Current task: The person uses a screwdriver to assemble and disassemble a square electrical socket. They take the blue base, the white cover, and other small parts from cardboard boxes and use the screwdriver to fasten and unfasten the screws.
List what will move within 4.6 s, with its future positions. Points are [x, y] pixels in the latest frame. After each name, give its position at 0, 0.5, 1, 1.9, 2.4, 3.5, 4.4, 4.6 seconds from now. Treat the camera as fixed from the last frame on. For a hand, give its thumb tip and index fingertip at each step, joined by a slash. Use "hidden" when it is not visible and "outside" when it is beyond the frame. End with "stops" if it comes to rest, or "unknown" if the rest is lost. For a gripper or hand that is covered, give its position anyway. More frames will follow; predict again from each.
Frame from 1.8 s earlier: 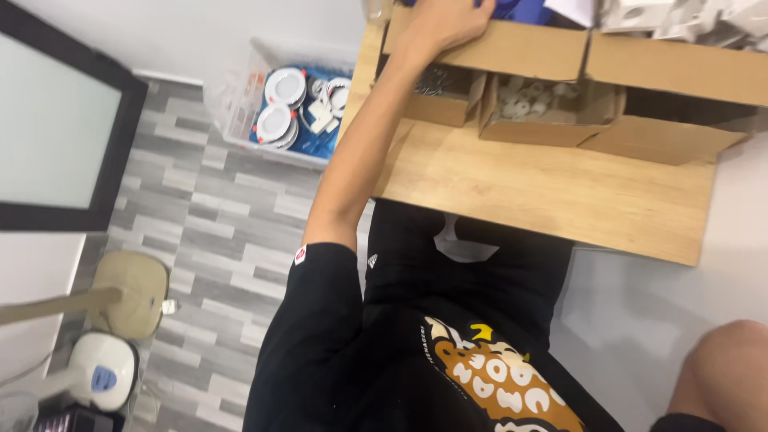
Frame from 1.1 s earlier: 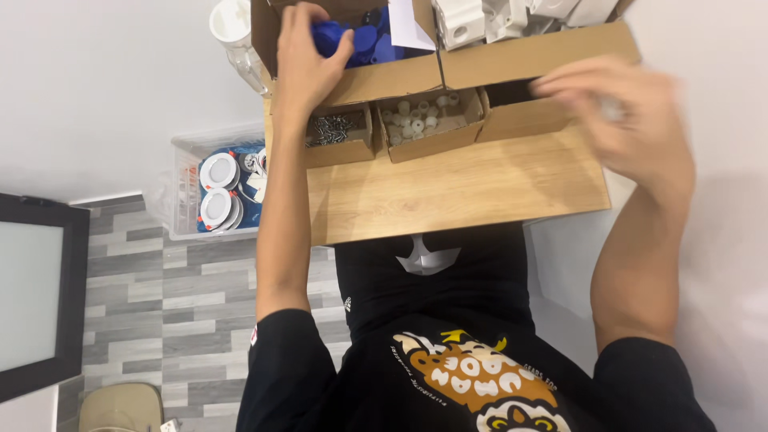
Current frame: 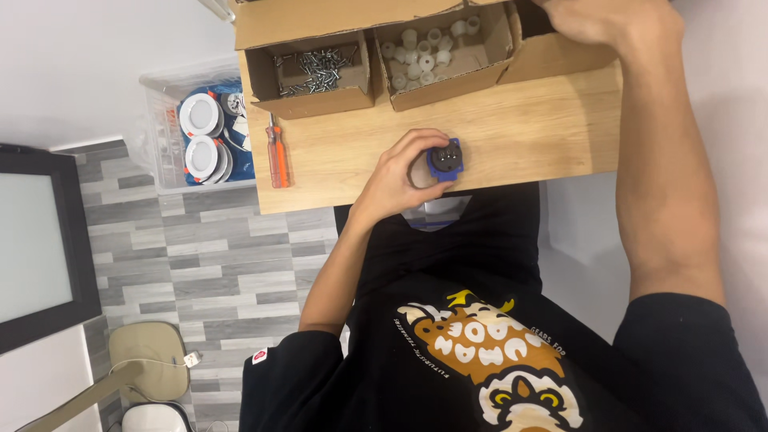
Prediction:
left hand: [452, 185]/[449, 145] [451, 181]/[445, 138] [450, 182]/[444, 141] [440, 167]/[442, 158] [433, 170]/[440, 170] stops

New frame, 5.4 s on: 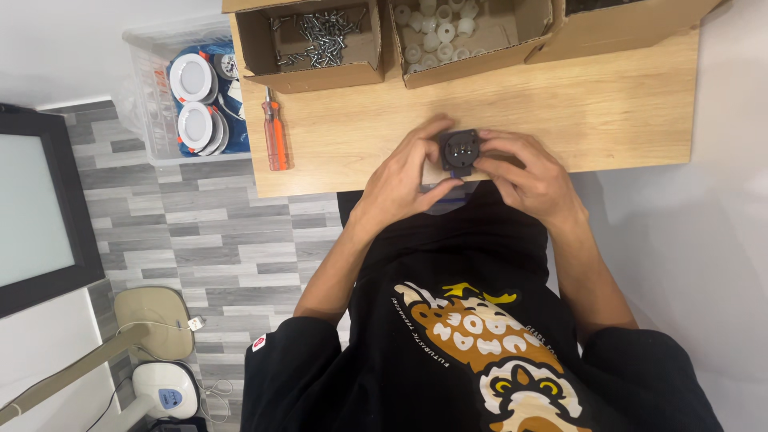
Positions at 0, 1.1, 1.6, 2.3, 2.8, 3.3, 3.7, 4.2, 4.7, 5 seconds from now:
blue socket base with black terminal core: [460, 152] [456, 154] [441, 152] [418, 146] [389, 140] [375, 127] [405, 148] [466, 145] stops
black square gasket: [460, 148] [456, 151] [441, 150] [418, 142] [391, 136] [376, 124] [406, 148] hidden hidden hidden
white square socket housing: hidden hidden hidden [567, 5] [472, 139] [458, 146] [460, 146] [467, 158] stops
left hand: [460, 181]/[438, 163] [459, 180]/[430, 156] [450, 178]/[419, 150] [433, 180]/[404, 127] [403, 174]/[371, 103] [351, 147]/[362, 107] [423, 175]/[390, 125] [465, 170]/[466, 137] stops

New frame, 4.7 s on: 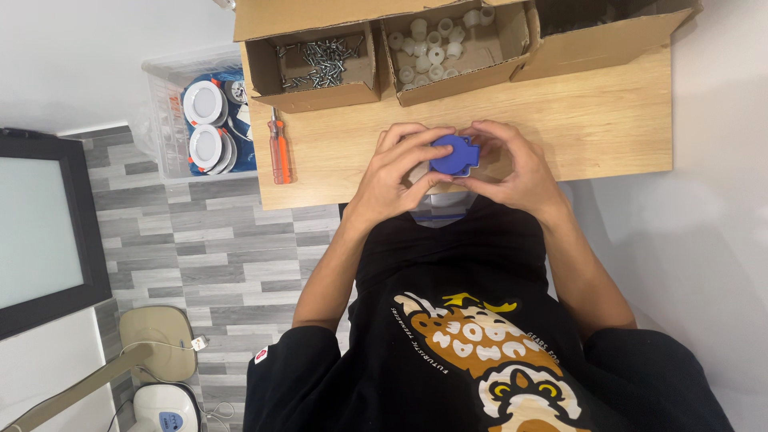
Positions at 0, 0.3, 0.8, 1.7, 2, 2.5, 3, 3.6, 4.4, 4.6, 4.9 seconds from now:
blue socket base with black terminal core: [454, 156] [454, 157] [453, 157] [449, 158] [449, 157] [452, 158] [451, 159] [452, 159] [451, 174] [453, 180] [458, 189]
small white cable grommet: hidden hidden hidden hidden hidden hidden [467, 82] [491, 160] [484, 172] stops
left hand: [452, 178]/[453, 149] [453, 176]/[453, 149] [452, 176]/[452, 150] [453, 184]/[447, 157] [450, 183]/[447, 157] [450, 185]/[447, 154] [455, 189]/[451, 151] [457, 182]/[460, 147] [458, 197]/[456, 163] [460, 200]/[459, 172] [463, 204]/[465, 183]
right hand: [456, 181]/[474, 122] [457, 180]/[474, 123] [455, 179]/[464, 133] [463, 130]/[451, 108] [405, 48]/[412, 24] [416, 32]/[422, 26] [458, 93]/[450, 70] [492, 173]/[492, 152] [487, 178]/[488, 160] [487, 180]/[489, 164] [485, 180]/[488, 167]

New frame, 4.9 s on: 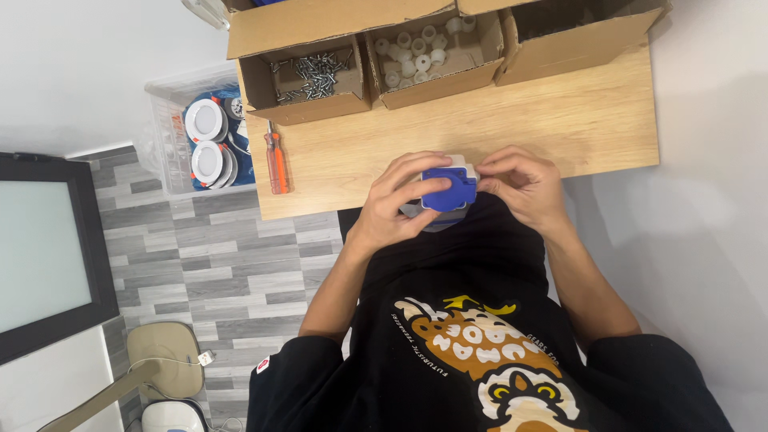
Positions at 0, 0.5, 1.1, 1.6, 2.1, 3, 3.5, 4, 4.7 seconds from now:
blue socket base with black terminal core: [448, 190] [465, 204] [449, 201] [459, 208] [445, 197] [415, 172] stops
white square socket housing: [452, 169] [466, 175] [457, 178] [457, 178] [453, 173] [416, 179] stops
orange-handled screwdriver: [276, 160] [276, 160] [276, 160] [276, 160] [276, 160] [276, 160] [270, 165] [205, 236] [429, 191]
left hand: [453, 203]/[453, 183] [463, 215]/[472, 206] [455, 217]/[454, 193] [453, 222]/[472, 219] [441, 207]/[452, 195] [373, 187]/[357, 163] [272, 180]/[255, 175] [200, 233]/[165, 245] [414, 284]/[388, 279]
right hand: [476, 180]/[478, 168] [499, 164]/[490, 183] [487, 186]/[482, 176] [496, 156]/[493, 196] [488, 157]/[489, 199] [489, 158]/[496, 193] [500, 152]/[500, 185] [469, 182]/[472, 196] [399, 229]/[392, 202]

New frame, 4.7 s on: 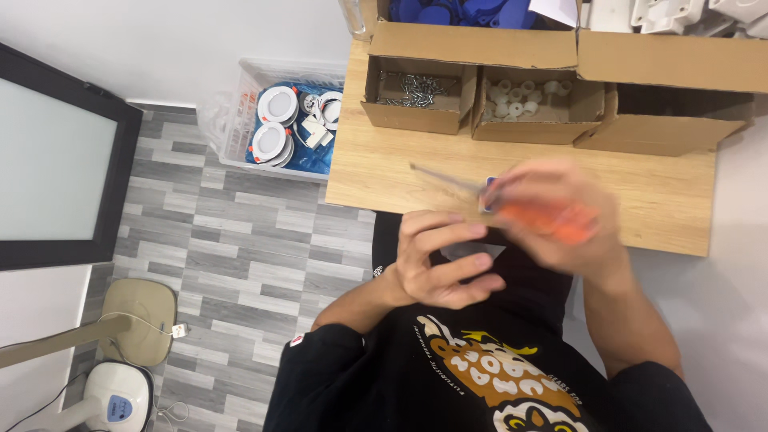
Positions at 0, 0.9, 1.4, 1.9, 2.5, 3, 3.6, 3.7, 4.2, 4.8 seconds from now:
blue socket base with black terminal core: [493, 187] [504, 194] [503, 192] [509, 194] stops
white square socket housing: [485, 198] [502, 203] [499, 201] [505, 202] stops
orange-handled screwdriver: [516, 206] [494, 87] [531, 110] [549, 117] [566, 120] [621, 139] [640, 155] [639, 155] [666, 159] [677, 169]
small metal screw: hidden hidden hidden [454, 88] [445, 92] [464, 109] [478, 133] [479, 134] [489, 155] [549, 207]
left hand: [499, 276]/[490, 260] [517, 220]/[513, 198] [511, 213]/[507, 189] [444, 140]/[436, 119] [448, 99]/[441, 82] [452, 113]/[451, 104] [468, 138]/[468, 133] [470, 140]/[470, 135] [484, 160]/[486, 158] [504, 216]/[529, 188]
right hand: [499, 224]/[499, 200] [487, 96]/[508, 73] [531, 115]/[564, 96] [552, 125]/[588, 107] [583, 132]/[615, 113] [662, 151]/[697, 133] [701, 158]/[750, 141] [700, 159]/[748, 142] [726, 159]/outside [685, 173]/outside

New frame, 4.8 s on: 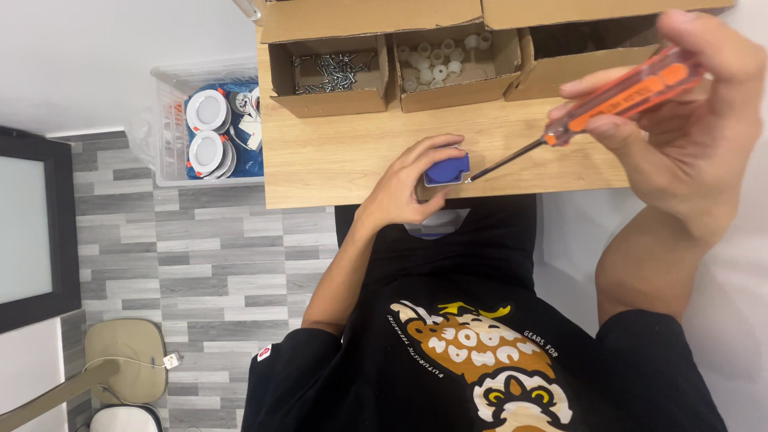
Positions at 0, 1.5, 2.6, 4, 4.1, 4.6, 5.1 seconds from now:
orange-handled screwdriver: [588, 114] [521, 110] [518, 123] [520, 117] [526, 119] [520, 131] [524, 128]
small metal screw: [467, 180] [467, 167] stops
right hand: [594, 118]/[669, 27] [466, 126]/[529, 44] [515, 146]/[512, 69] [468, 133]/[515, 55] [458, 146]/[521, 58] [526, 152]/[514, 84] [454, 137]/[530, 69]

